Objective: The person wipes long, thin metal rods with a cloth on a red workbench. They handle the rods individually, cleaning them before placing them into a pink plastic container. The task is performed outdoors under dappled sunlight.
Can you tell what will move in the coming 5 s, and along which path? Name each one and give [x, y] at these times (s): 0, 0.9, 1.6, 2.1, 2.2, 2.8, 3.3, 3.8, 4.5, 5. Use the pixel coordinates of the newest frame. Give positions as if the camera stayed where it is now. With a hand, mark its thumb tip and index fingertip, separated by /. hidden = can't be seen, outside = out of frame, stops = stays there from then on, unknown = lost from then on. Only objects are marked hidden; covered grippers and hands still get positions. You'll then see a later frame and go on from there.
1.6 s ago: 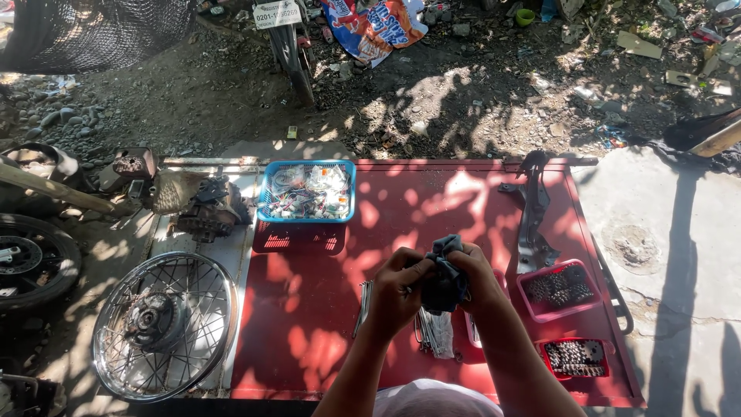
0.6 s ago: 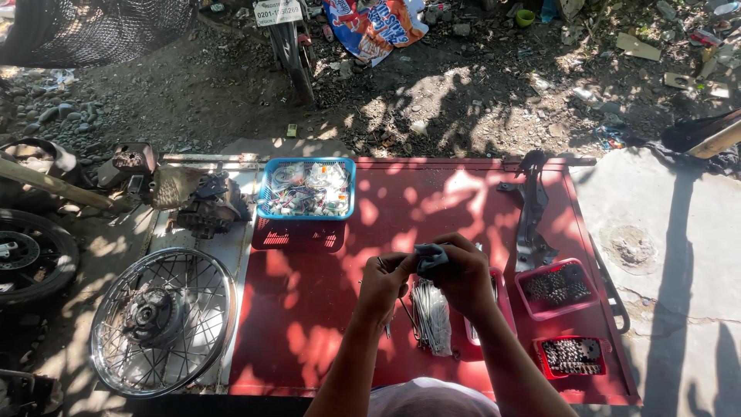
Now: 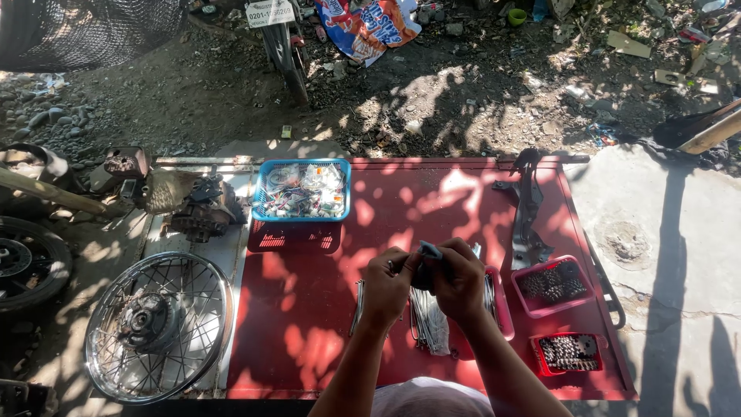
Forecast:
blue-gray cleaning cloth: [426, 266] [440, 275] [495, 281] [510, 298] [509, 298] [510, 267] [454, 244] [455, 241] [433, 247] [448, 241]
thin metal spoke rod: [396, 266] [411, 253] [485, 256] [486, 266] hidden hidden hidden hidden hidden hidden
thin metal spoke rod: hidden hidden hidden hidden hidden hidden hidden [430, 257] [411, 260] [422, 257]
left hand: [420, 254]/[426, 264] [416, 251]/[423, 248] [479, 256]/[476, 280] [467, 266]/[483, 279] [465, 258]/[489, 273] [472, 261]/[476, 260] [449, 260]/[450, 264] [427, 256]/[422, 268] [409, 266]/[409, 268] [426, 264]/[415, 264]
right hand: [426, 257]/[423, 257] [457, 240]/[450, 268] [489, 266]/[485, 261] [504, 278]/[503, 276] [503, 277]/[502, 276] [520, 243]/[511, 242] [454, 244]/[450, 237] [467, 219]/[457, 232] [438, 229]/[434, 241] [450, 224]/[445, 235]

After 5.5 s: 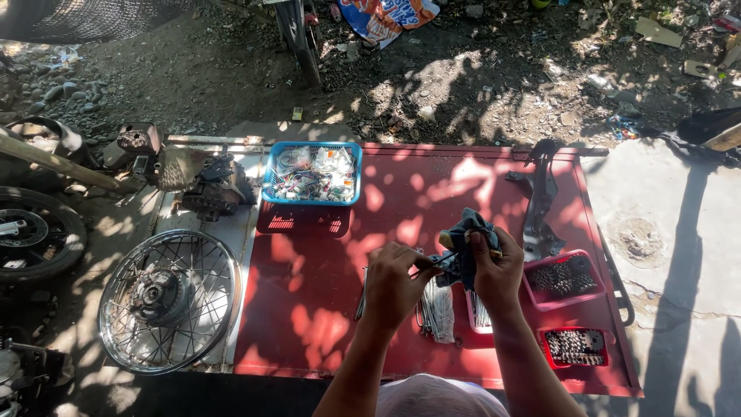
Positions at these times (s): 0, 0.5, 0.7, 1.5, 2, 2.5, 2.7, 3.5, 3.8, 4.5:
blue-gray cleaning cloth: [465, 246] [472, 247] [474, 242] [448, 248] [478, 245] [463, 248] [436, 246] [471, 244] [458, 248] [463, 246]
thin metal spoke rod: [437, 262] [437, 259] [431, 239] [448, 238] [459, 238] [473, 227] [473, 215] [463, 234] [490, 219] [490, 221]
left hand: [441, 270]/[429, 268] [434, 265]/[421, 263] [423, 257]/[415, 259] [437, 262]/[430, 274] [430, 246]/[432, 266] [423, 242]/[430, 255] [417, 254]/[427, 238] [420, 249]/[427, 258] [436, 254]/[442, 256] [429, 250]/[437, 257]
right hand: [468, 230]/[464, 244] [485, 226]/[476, 242] [487, 223]/[476, 229] [465, 224]/[457, 233] [519, 213]/[506, 216] [485, 217]/[475, 215] [487, 224]/[459, 226] [524, 210]/[509, 211] [479, 215]/[459, 228] [486, 207]/[477, 224]

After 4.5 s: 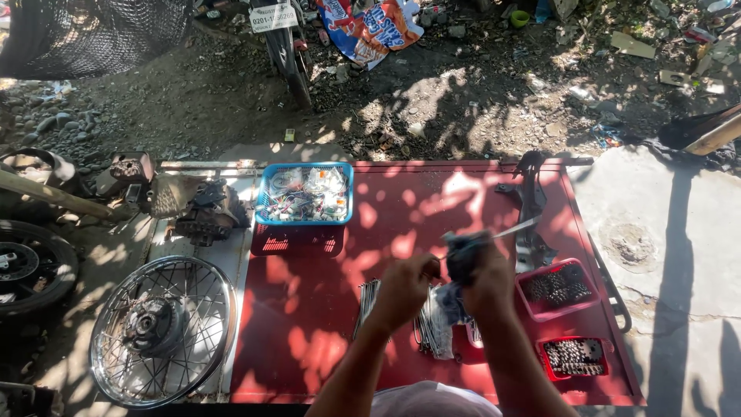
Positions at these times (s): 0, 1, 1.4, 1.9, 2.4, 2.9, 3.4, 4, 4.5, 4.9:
blue-gray cleaning cloth: [463, 264] [497, 257] [437, 275] [440, 298] [463, 241] [454, 273] [458, 304] [491, 262] [465, 246] [456, 305]
thin metal spoke rod: [489, 239] [411, 245] [420, 250] [430, 256] [441, 263] [446, 265] [451, 266] [433, 259] [443, 268] [433, 271]
left hand: [430, 270]/[439, 276] [400, 252]/[399, 269] [435, 268]/[424, 285] [449, 291]/[428, 288] [431, 278]/[436, 285] [438, 283]/[436, 300] [437, 272]/[444, 270] [421, 271]/[434, 270] [437, 276]/[449, 280] [434, 284]/[433, 284]
right hand: [484, 224]/[476, 241] [520, 227]/[506, 237] [437, 263]/[426, 257] [441, 264]/[437, 289] [484, 246]/[481, 215] [456, 260]/[451, 276] [478, 251]/[470, 272] [514, 238]/[516, 240] [462, 247]/[456, 270] [468, 275]/[453, 271]

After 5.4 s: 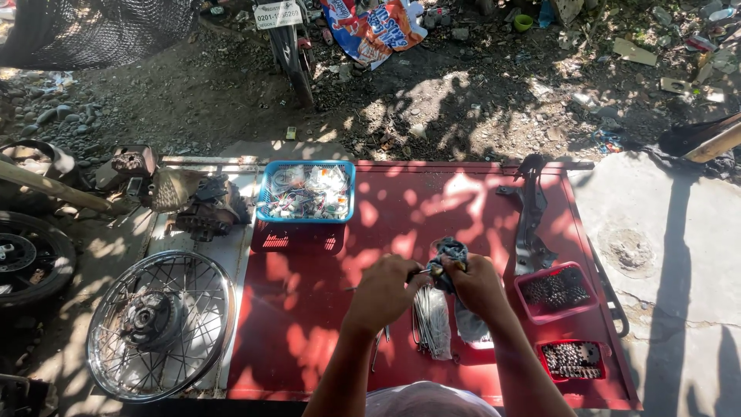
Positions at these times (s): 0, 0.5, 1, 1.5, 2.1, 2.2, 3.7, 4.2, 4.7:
blue-gray cleaning cloth: [449, 264] [473, 271] [470, 255] [478, 265] [454, 273] [447, 277] [440, 264] [491, 265] [518, 272]
thin metal spoke rod: [425, 271] [447, 269] [432, 271] [423, 277] [411, 283] [407, 284] [462, 246] [475, 268] [508, 249]
left hand: [427, 277]/[422, 274] [433, 266]/[426, 292] [418, 259]/[411, 275] [443, 282]/[440, 278] [392, 282]/[381, 283] [384, 283]/[374, 285] [409, 289]/[410, 295] [446, 276]/[450, 297] [472, 268]/[485, 270]
right hand: [445, 261]/[457, 285] [491, 246]/[481, 254] [465, 259]/[471, 277] [497, 255]/[479, 263] [451, 276]/[455, 277] [435, 285]/[445, 290] [456, 252]/[444, 257] [530, 242]/[513, 239] [549, 258]/[554, 226]

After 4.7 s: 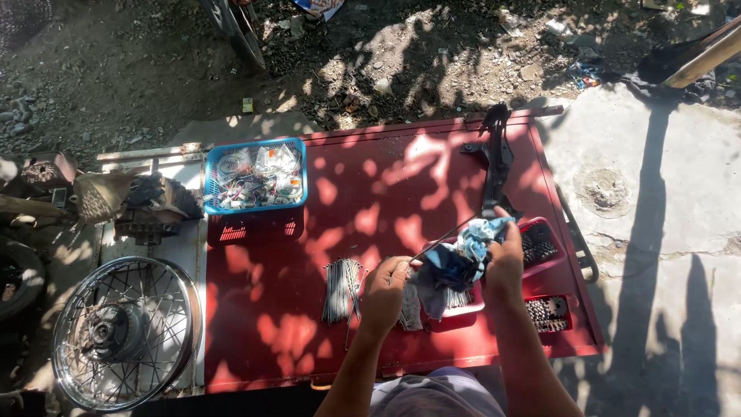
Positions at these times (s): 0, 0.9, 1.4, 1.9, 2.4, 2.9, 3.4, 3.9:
blue-gray cleaning cloth: [457, 259] [457, 280] [461, 289] [450, 310] [426, 317] [414, 342] [407, 344] [403, 339]
thin metal spoke rod: [445, 237] [412, 213] [438, 250] hidden hidden hidden hidden hidden
left hand: [405, 263]/[420, 262] [438, 252]/[447, 258] [446, 290]/[447, 288] [435, 300]/[434, 283] [421, 306]/[418, 307] [385, 327]/[391, 325] [394, 324]/[395, 318] [395, 315]/[393, 309]
right hand: [488, 244]/[495, 207] [443, 261]/[444, 258] [449, 272]/[457, 266] [443, 297]/[445, 298] [427, 289]/[431, 290] [403, 327]/[408, 317] [399, 327]/[404, 317] [391, 322]/[397, 307]

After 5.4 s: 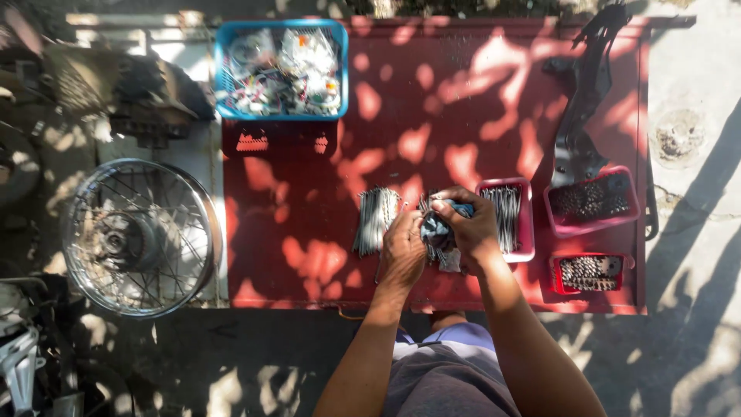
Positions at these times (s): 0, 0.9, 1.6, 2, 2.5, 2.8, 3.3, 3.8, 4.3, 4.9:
blue-gray cleaning cloth: [442, 224] [476, 234] [551, 221] [643, 183] [645, 247] [489, 258] [486, 268] [487, 268] [486, 259] [477, 279]
thin metal spoke rod: [417, 213] hidden [499, 248] [537, 252] [459, 270] [446, 252] [440, 252] [446, 254] [445, 242] [449, 244]
left hand: [422, 216]/[427, 218] [470, 276]/[435, 305] [468, 258]/[464, 285] [492, 286]/[480, 289] [474, 272]/[459, 277] [490, 283]/[469, 256] [463, 271]/[461, 264] [475, 278]/[463, 279] [438, 256]/[446, 263] [454, 251]/[463, 259]
right hand: [432, 205]/[436, 200] [513, 215]/[497, 231] [586, 229]/[623, 209] [700, 196]/outside [565, 212]/[554, 208] [484, 231]/[484, 226] [480, 243]/[470, 242] [481, 246]/[471, 243] [488, 234]/[480, 223] [480, 260]/[461, 253]

